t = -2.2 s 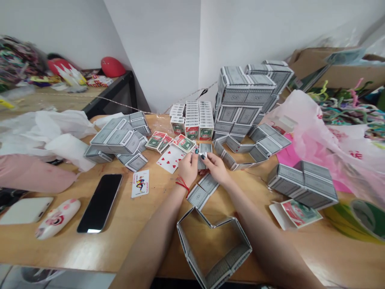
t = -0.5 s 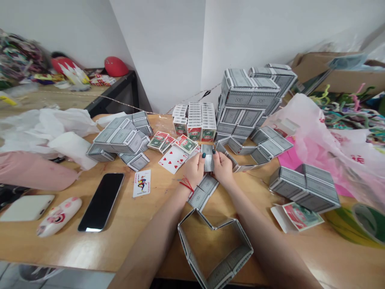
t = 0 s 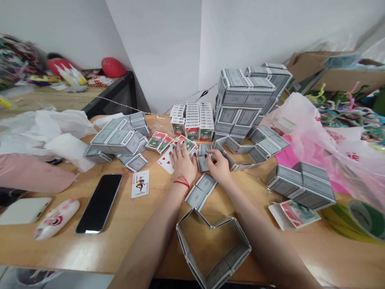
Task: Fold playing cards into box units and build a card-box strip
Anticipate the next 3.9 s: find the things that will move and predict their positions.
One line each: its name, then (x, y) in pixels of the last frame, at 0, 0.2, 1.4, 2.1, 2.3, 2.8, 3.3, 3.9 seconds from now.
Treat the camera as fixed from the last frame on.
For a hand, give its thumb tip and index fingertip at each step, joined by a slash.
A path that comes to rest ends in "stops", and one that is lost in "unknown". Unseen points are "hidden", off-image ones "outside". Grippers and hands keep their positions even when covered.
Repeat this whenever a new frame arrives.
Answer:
red hearts playing card: (167, 161) (169, 161) (174, 169) (199, 157) (201, 157) (205, 158) (202, 156) (205, 162)
red hearts playing card: hidden hidden (176, 156) (176, 156) (176, 156) (172, 156) (178, 154) (195, 158)
left hand: (192, 157)/(185, 143) (191, 159)/(187, 145) (187, 164)/(187, 155) (207, 168)/(216, 169) (206, 169)/(215, 167) (193, 163)/(179, 148) (190, 156)/(188, 156) (195, 158)/(199, 152)
right hand: (208, 157)/(207, 154) (209, 158)/(207, 154) (210, 158)/(208, 153) (207, 166)/(201, 154) (206, 164)/(200, 162) (207, 160)/(202, 153) (207, 160)/(202, 154) (207, 164)/(202, 157)

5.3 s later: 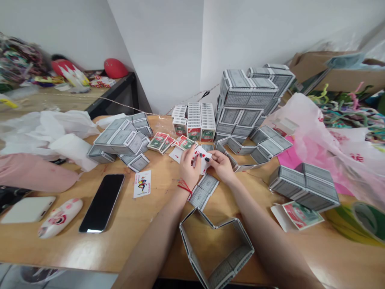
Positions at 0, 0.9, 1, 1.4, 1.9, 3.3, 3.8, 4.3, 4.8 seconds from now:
left hand: (200, 157)/(198, 146) (200, 158)/(199, 151) (200, 158)/(198, 152) (197, 156)/(194, 156) (195, 157)/(194, 155) (198, 157)/(198, 155) stops

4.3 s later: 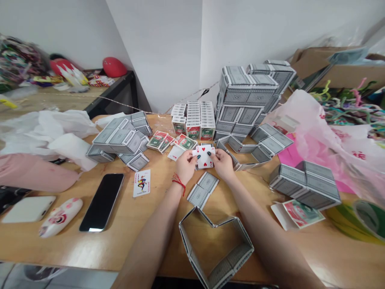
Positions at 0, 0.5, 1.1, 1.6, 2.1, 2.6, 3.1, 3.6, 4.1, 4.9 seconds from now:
left hand: (198, 157)/(198, 154) (198, 156)/(199, 155) (197, 157)/(195, 164) (197, 157)/(195, 163) (198, 157)/(195, 164) (196, 159)/(199, 157) (197, 159)/(200, 157) (199, 160)/(201, 158) (204, 160)/(203, 158) (202, 158)/(201, 161)

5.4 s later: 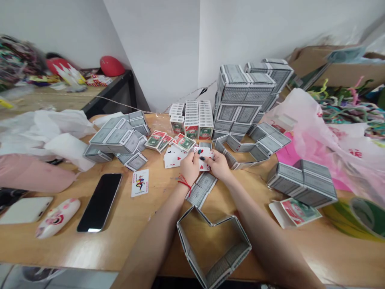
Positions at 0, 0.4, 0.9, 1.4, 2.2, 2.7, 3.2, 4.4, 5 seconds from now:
red hearts playing card: (204, 159) (204, 159) (203, 159) (205, 157) (204, 151) stops
left hand: (198, 153)/(198, 162) (196, 152)/(198, 163) (196, 152)/(198, 162) (201, 155)/(198, 164) (195, 154)/(197, 152) (193, 152)/(193, 152) (194, 155)/(195, 150) (196, 156)/(199, 148) (197, 154)/(196, 153)
right hand: (202, 158)/(204, 156) (202, 158)/(204, 156) (202, 159)/(203, 157) (205, 154)/(207, 154) (206, 152)/(207, 151) (199, 160)/(199, 157) (201, 157)/(206, 165) (207, 152)/(211, 160) (204, 154)/(207, 162)

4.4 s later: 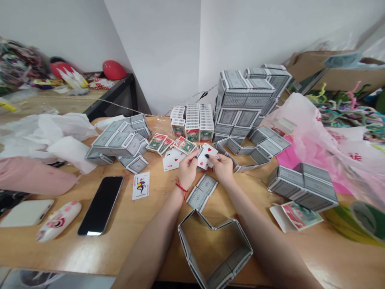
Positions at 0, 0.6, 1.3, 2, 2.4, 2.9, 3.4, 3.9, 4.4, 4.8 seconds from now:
red hearts playing card: (206, 156) (205, 156) (202, 163) (200, 162) (201, 161) (204, 162) stops
left hand: (197, 159)/(200, 150) (197, 157)/(197, 156) (196, 161)/(202, 154) (195, 159)/(200, 154) (194, 159)/(199, 154) (200, 160)/(202, 157) (199, 161)/(205, 156) stops
right hand: (208, 155)/(212, 163) (205, 157)/(208, 165) (207, 158)/(203, 155) (206, 161)/(202, 156) (207, 162)/(202, 155) (208, 159)/(204, 157) stops

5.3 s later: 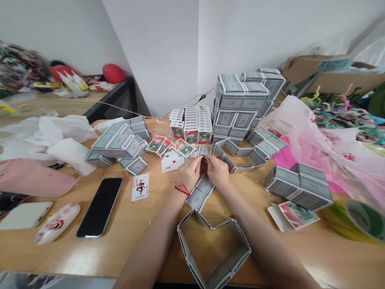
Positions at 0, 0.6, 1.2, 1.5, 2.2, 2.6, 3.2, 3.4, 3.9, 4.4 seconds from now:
red hearts playing card: (204, 163) (203, 162) (202, 160) (199, 155) stops
left hand: (199, 163)/(203, 157) (201, 161)/(202, 159) (198, 162)/(201, 152) (198, 159)/(192, 151) (195, 159)/(191, 164) (194, 159)/(191, 165) (193, 159)/(196, 157) (194, 159)/(197, 157) (196, 161)/(198, 160) (194, 161)/(195, 159)

